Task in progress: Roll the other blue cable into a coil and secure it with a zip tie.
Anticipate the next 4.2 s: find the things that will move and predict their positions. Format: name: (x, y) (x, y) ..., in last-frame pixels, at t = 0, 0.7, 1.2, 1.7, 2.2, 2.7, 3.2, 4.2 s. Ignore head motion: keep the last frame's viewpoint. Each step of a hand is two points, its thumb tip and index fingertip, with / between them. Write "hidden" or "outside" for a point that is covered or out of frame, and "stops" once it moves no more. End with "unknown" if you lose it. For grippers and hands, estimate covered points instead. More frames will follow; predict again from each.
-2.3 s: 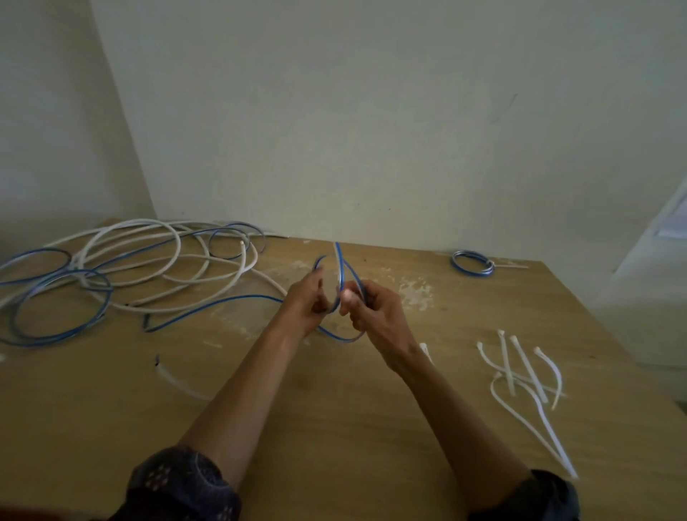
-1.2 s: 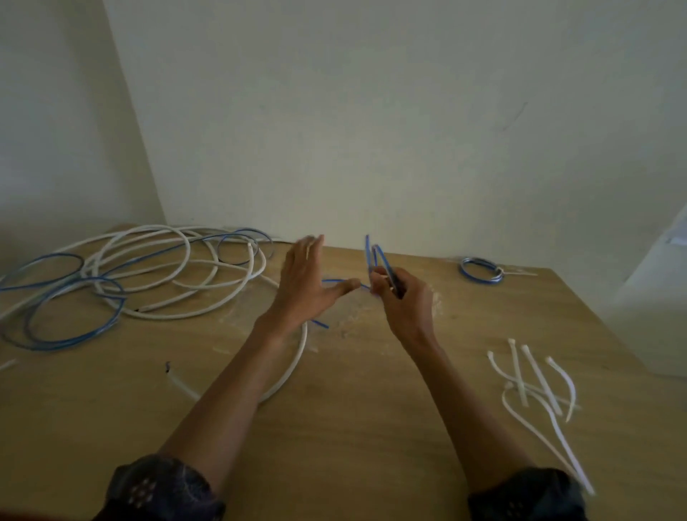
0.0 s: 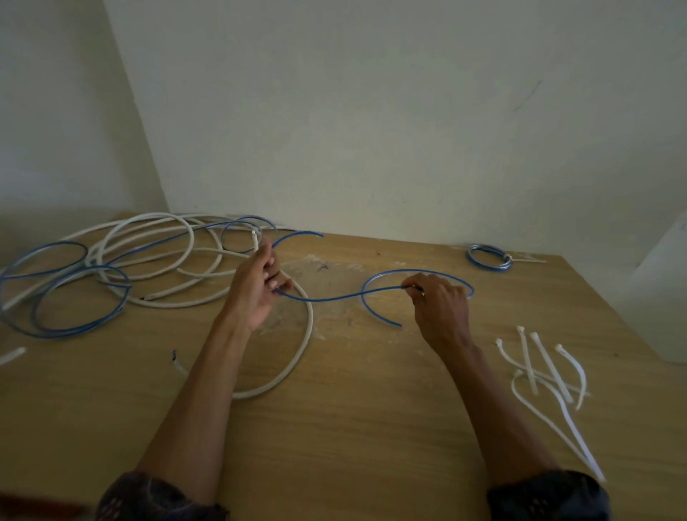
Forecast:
blue and silver cable: (370, 291) (393, 269) (412, 269) (376, 280) (368, 309) (360, 281) (365, 284) (364, 300)
left hand: (268, 240)/(276, 261) (304, 277)/(292, 253) (299, 259)/(298, 260) (356, 282)/(351, 300) (345, 276)/(332, 299) (313, 257)/(303, 276) (291, 250)/(286, 270) (350, 281)/(356, 310)
right hand: (412, 290)/(402, 287) (398, 268)/(396, 284) (419, 281)/(413, 278) (364, 297)/(365, 302) (374, 278)/(379, 303) (397, 281)/(397, 276) (413, 276)/(401, 278) (385, 273)/(388, 296)

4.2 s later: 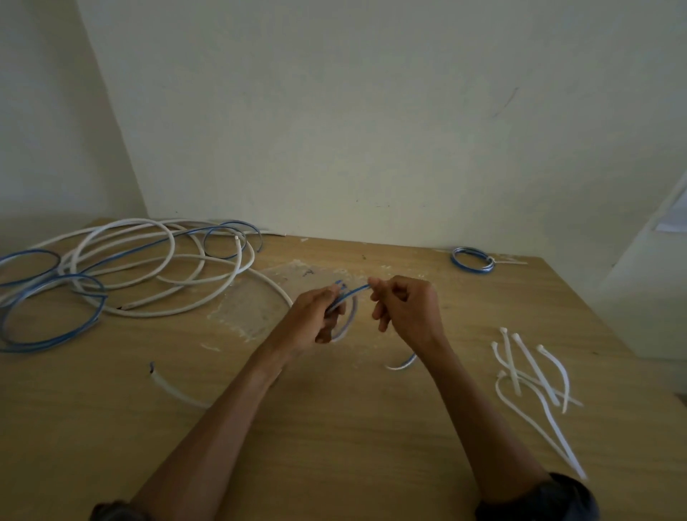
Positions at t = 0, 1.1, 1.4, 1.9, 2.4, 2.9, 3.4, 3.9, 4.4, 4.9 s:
blue and silver cable: (349, 306) (340, 315) (322, 288) (316, 276) (332, 289) (336, 330) (346, 328) (360, 339) (331, 311) (270, 285)
white zip tie: (450, 385) (450, 385) (450, 385) (450, 385) (450, 385) (450, 385) (450, 385) (455, 394) (439, 291) (364, 264)
left hand: (335, 287)/(341, 316) (309, 270)/(303, 293) (271, 261)/(267, 277) (271, 268)/(266, 279) (315, 274)/(325, 294) (330, 286)/(322, 315) (331, 295)/(333, 313) (342, 309)/(337, 323) (304, 300)/(302, 306) (240, 286)/(251, 293)
right hand: (370, 279)/(373, 302) (359, 291)/(358, 290) (372, 297)/(365, 299) (361, 293)/(349, 286) (319, 326)/(333, 330) (343, 301)/(338, 281) (352, 293)/(346, 286) (416, 350)/(435, 349) (458, 261)/(443, 267) (386, 283)/(382, 293)

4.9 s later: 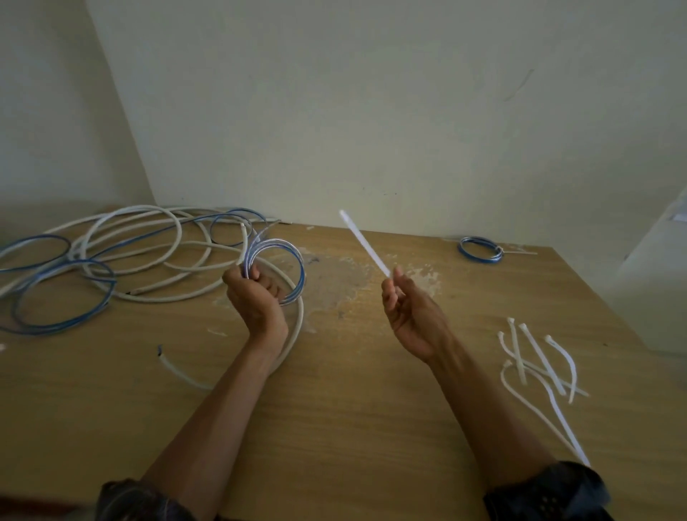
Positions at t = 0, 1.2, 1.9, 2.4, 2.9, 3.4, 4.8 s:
blue and silver cable: (276, 272) (341, 295) (360, 298) (355, 299) (346, 297) (345, 295) (369, 333)
white zip tie: (370, 250) (320, 253) (382, 294) (377, 294) (370, 288) (368, 275) (378, 291)
left hand: (246, 272)/(258, 280) (326, 261)/(336, 272) (371, 282)/(366, 281) (370, 286)/(367, 280) (365, 280)/(360, 275) (364, 279)/(359, 280) (373, 287)/(384, 296)
right hand: (392, 270)/(388, 281) (347, 298)/(346, 283) (383, 271)/(387, 258) (379, 274)/(384, 265) (375, 276)/(381, 264) (370, 278)/(367, 270) (381, 277)/(375, 279)

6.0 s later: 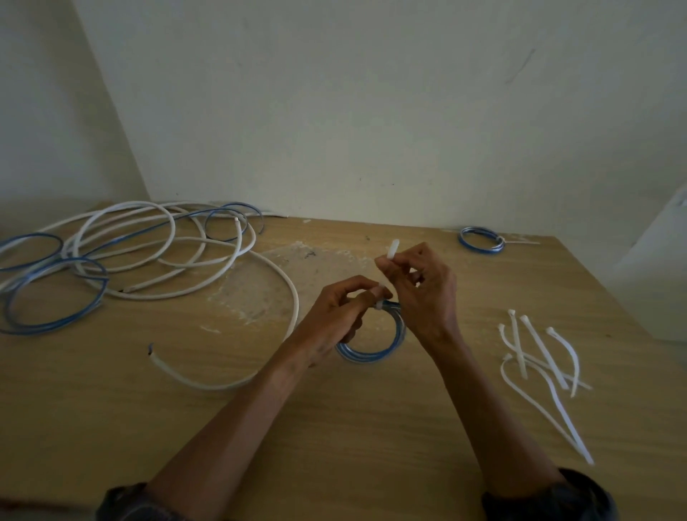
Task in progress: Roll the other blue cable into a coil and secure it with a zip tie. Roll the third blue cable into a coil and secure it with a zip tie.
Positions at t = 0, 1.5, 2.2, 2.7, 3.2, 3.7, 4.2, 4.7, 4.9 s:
blue and silver cable: (371, 331) (354, 321) (358, 326) (360, 316) (396, 272) (486, 233) stops
white zip tie: (386, 271) (371, 261) (372, 264) (390, 259) (446, 258) (504, 232) (514, 237) stops
left hand: (379, 289)/(390, 296) (352, 277)/(349, 315) (354, 277)/(361, 297) (351, 270)/(356, 299) (386, 274)/(387, 276) (455, 264)/(441, 250) (448, 266)/(441, 249) (384, 293)/(384, 295) (345, 331)/(344, 315)
right hand: (380, 265)/(380, 261) (361, 286)/(356, 286) (372, 277)/(362, 289) (364, 290)/(363, 287) (421, 259)/(432, 264) (504, 227)/(508, 237) (521, 224)/(521, 238) (394, 274)/(391, 273) (344, 294)/(340, 295)

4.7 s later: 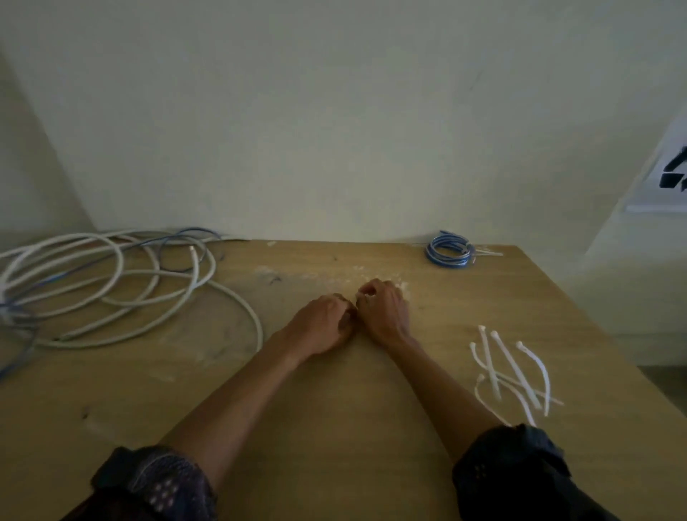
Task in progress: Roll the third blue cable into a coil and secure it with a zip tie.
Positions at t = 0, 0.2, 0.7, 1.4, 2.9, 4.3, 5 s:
blue cable: (16, 338) (16, 338) (16, 338) (16, 300) (250, 332) (361, 310) (373, 336)
left hand: (354, 318)/(354, 319) (314, 364)/(312, 345) (117, 311)/(113, 304) (83, 306)/(84, 305) (301, 298)/(310, 294) (260, 243)/(257, 238) (194, 237)/(208, 216)
right hand: (363, 296)/(361, 295) (312, 322)/(309, 322) (300, 337)/(302, 331) (302, 336)/(305, 326) (354, 287)/(349, 273) (384, 269)/(393, 272) (391, 288)/(380, 284)

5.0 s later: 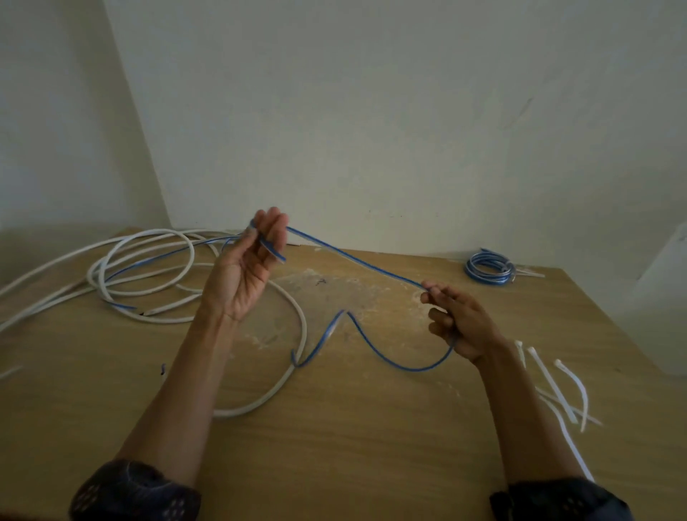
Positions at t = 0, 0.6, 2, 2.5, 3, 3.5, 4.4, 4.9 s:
blue cable: (413, 333) (378, 292) (342, 290) (338, 295) (353, 330) (341, 315) (317, 300) (350, 322)
left hand: (263, 236)/(276, 219) (306, 273)/(313, 267) (297, 272)/(294, 282) (293, 272)/(300, 283) (343, 307)/(352, 325) (299, 269)/(291, 288) (323, 283)/(336, 302) (335, 297)/(331, 316)
right hand: (430, 295)/(420, 290) (430, 274)/(415, 284) (392, 282)/(400, 298) (406, 326)/(389, 290) (372, 304)/(366, 293) (398, 302)/(393, 296) (333, 333)/(330, 327) (371, 303)/(371, 285)

